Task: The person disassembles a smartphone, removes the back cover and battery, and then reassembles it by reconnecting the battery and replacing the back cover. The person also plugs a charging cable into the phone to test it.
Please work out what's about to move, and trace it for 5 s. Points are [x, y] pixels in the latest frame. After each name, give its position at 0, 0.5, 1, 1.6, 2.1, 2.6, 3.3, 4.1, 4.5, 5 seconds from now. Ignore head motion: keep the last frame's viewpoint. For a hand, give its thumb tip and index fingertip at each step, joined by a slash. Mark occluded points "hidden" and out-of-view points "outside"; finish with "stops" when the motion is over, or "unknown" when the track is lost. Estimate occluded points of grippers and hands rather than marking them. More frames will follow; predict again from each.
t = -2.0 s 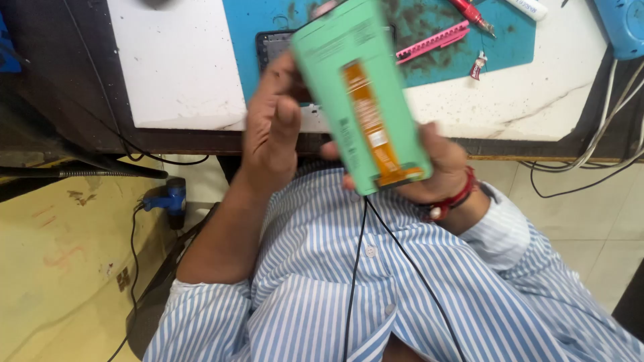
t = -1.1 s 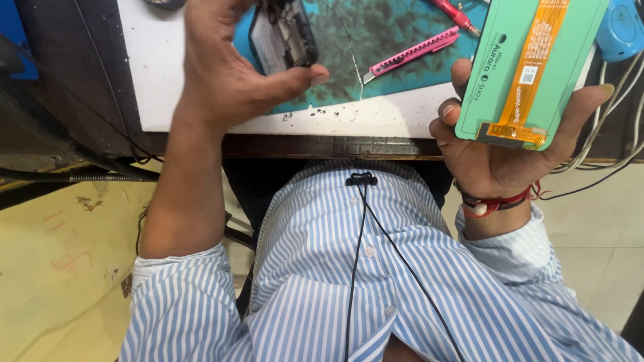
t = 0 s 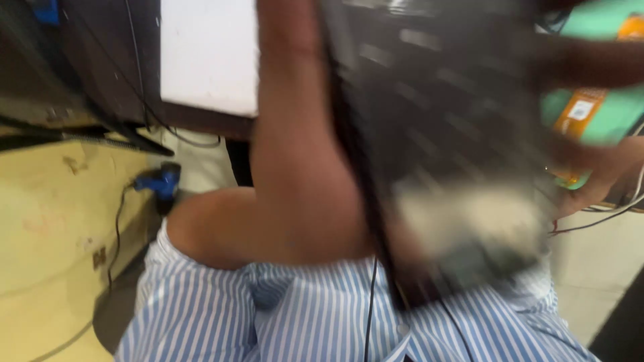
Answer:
replacement phone screen with green backing: [594, 106] [571, 108] [516, 102] [519, 118] [505, 120] [565, 142] [524, 117] [468, 123] [471, 128] [354, 84]
opened smartphone body: [443, 141] [369, 112] [314, 90] [270, 74] [275, 74] [311, 75] [327, 81] [345, 92] [358, 98] [352, 86]
left hand: [259, 46]/[384, 38] [366, 290]/[485, 244] [234, 81]/[324, 42] [192, 89]/[290, 48] [199, 102]/[287, 36] [259, 124]/[328, 34] [268, 128]/[340, 44] [298, 144]/[363, 78] [322, 162]/[357, 36] [294, 107]/[354, 45]
right hand: [624, 135]/[552, 91] [612, 177]/[545, 114] [423, 192]/[492, 109] [440, 193]/[520, 119] [434, 193]/[516, 116] [478, 195]/[555, 108] [416, 171]/[476, 95] [380, 171]/[428, 100] [380, 173]/[428, 95] [352, 165]/[379, 110]

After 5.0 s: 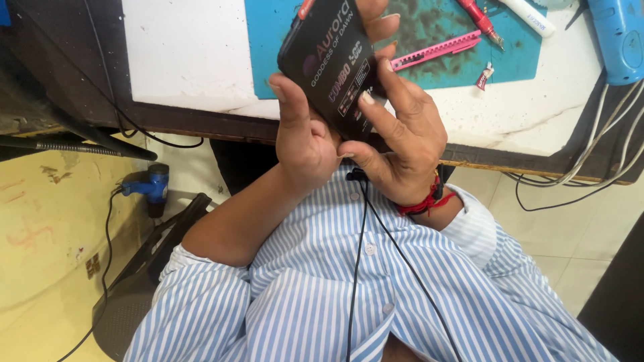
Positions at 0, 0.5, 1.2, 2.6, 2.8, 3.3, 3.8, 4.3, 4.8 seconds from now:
opened smartphone body: [332, 68] [328, 63] [333, 67] [346, 63] [356, 78] [374, 95] [371, 94] [374, 98] [381, 102]
left hand: [269, 93]/[333, 22] [327, 37]/[349, 10] [340, 54]/[359, 14] [350, 73]/[360, 8] [380, 91]/[389, 38] [393, 117]/[395, 85] [391, 115]/[395, 82] [393, 119]/[395, 93] [394, 123]/[400, 101]
right hand: [336, 153]/[362, 94] [389, 120]/[383, 92] [394, 119]/[366, 135] [374, 146]/[392, 129] [417, 118]/[443, 79] [393, 78]/[420, 24] [382, 78]/[417, 33] [384, 80]/[410, 22] [406, 86]/[422, 26]

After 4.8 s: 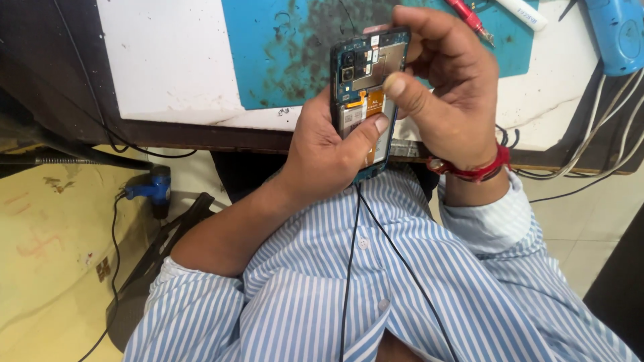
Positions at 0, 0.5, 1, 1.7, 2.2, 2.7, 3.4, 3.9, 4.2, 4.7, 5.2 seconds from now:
opened smartphone body: [366, 103] [367, 103] [368, 106] [370, 102] [379, 118] [379, 124] [363, 110] [363, 99] [364, 102] [368, 102] [327, 68]
left hand: [382, 122]/[386, 100] [382, 126]/[387, 88] [383, 129]/[392, 90] [383, 126]/[389, 96] [389, 129]/[403, 100] [390, 132]/[404, 105] [380, 113]/[392, 79] [376, 108]/[381, 86] [376, 109]/[382, 86] [378, 113]/[386, 83] [263, 26]/[349, 15]
right hand: [389, 86]/[402, 21] [377, 88]/[399, 22] [379, 89]/[400, 26] [373, 90]/[405, 39] [404, 91]/[438, 20] [393, 98]/[425, 20] [373, 78]/[396, 5] [358, 68]/outside [358, 69]/outside [367, 73]/outside [403, 76]/[419, 35]

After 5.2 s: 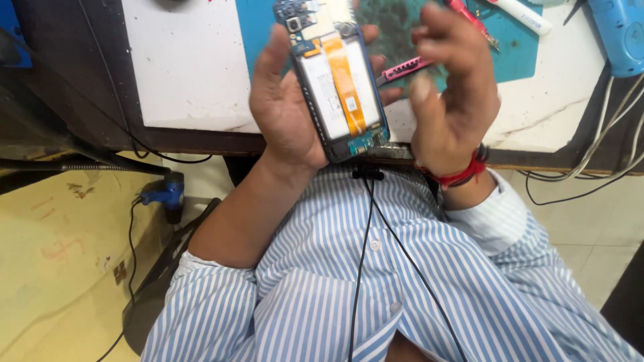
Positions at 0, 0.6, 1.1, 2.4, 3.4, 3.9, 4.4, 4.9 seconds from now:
opened smartphone body: [332, 78] [323, 73] [318, 73] [386, 134] [390, 156] [388, 163] [390, 166] [396, 171]
left hand: [271, 41]/[352, 28] [237, 34]/[328, 13] [239, 31]/[317, 5] [387, 172]/[380, 138] [388, 181]/[379, 152] [390, 192]/[387, 168] [390, 193]/[388, 177] [389, 188]/[378, 161]
right hand: [404, 85]/[419, 46] [364, 127]/[382, 106] [364, 128]/[374, 109] [428, 127]/[427, 110] [424, 136]/[423, 125] [419, 139]/[418, 128] [396, 145]/[415, 129] [397, 147]/[423, 132]

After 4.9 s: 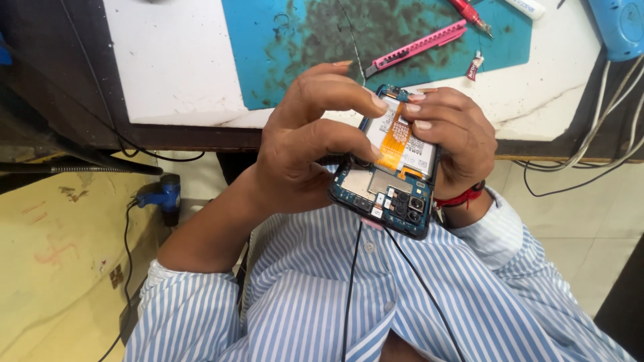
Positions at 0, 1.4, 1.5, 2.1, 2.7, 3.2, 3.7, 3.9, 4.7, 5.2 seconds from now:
replacement phone screen with green backing: hidden hidden hidden hidden [377, 71] [323, 40] [334, 47] [331, 46] [340, 48] [371, 93]
opened smartphone body: [390, 163] [392, 171] [392, 171] [377, 163] [376, 73] [322, 42] [333, 48] [330, 48] [340, 50] [381, 95]
white charging cable: [602, 119] [602, 119] [602, 119] [602, 119] [602, 119] [602, 119] [575, 144] [571, 147] [531, 182] [631, 250]
white charging cable: hidden hidden hidden hidden hidden hidden hidden hidden [536, 189] [538, 125]
left hand: [384, 180]/[371, 152] [402, 195]/[387, 170] [402, 196]/[387, 172] [385, 178]/[381, 156] [385, 135]/[398, 120] [344, 98]/[347, 91] [350, 97]/[354, 86] [349, 97]/[353, 86] [353, 95]/[357, 85] [372, 160]/[393, 146]
right hand: [392, 140]/[418, 124] [391, 149]/[413, 129] [390, 150]/[412, 130] [387, 146]/[403, 124] [414, 116]/[412, 89] [477, 157]/[483, 160] [514, 163]/[511, 165] [518, 166]/[516, 170] [431, 221]/[436, 238] [555, 215]/[507, 185]

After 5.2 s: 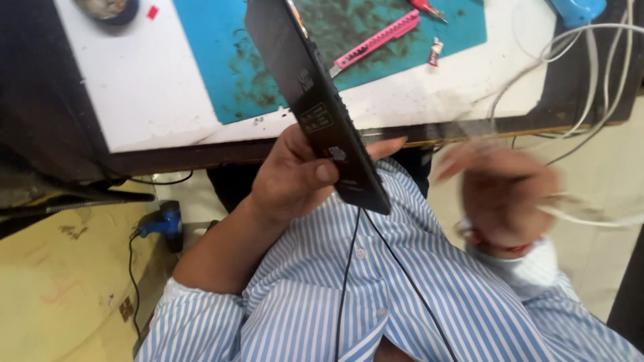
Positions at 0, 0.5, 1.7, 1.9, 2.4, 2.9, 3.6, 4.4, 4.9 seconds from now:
replacement phone screen with green backing: [312, 101] [151, 68] [190, 42] [206, 40] [222, 46] [241, 48] [247, 42] [243, 42] [240, 51]
opened smartphone body: [322, 101] [156, 65] [190, 44] [207, 42] [222, 48] [241, 50] [251, 44] [246, 44] [240, 53]
white charging cable: [584, 219] [553, 199] [464, 105] [440, 101] [446, 97] [473, 60] [492, 66] [493, 67] [484, 67]
white charging cable: [498, 101] [375, 153] [347, 128] [316, 142] stops
left hand: [328, 165]/[343, 148] [186, 107]/[197, 77] [233, 76]/[250, 68] [229, 54]/[248, 54] [250, 69]/[263, 68] [275, 81]/[285, 77] [254, 70]/[272, 72] [256, 75]/[273, 74] [273, 90]/[283, 89]
right hand: [526, 189]/[474, 167] [492, 177]/[454, 185] [341, 75]/[335, 51] [320, 72]/[315, 62] [300, 103]/[312, 123] [315, 114]/[343, 131] [307, 106]/[342, 127] [307, 110]/[343, 128] [314, 118]/[345, 139]

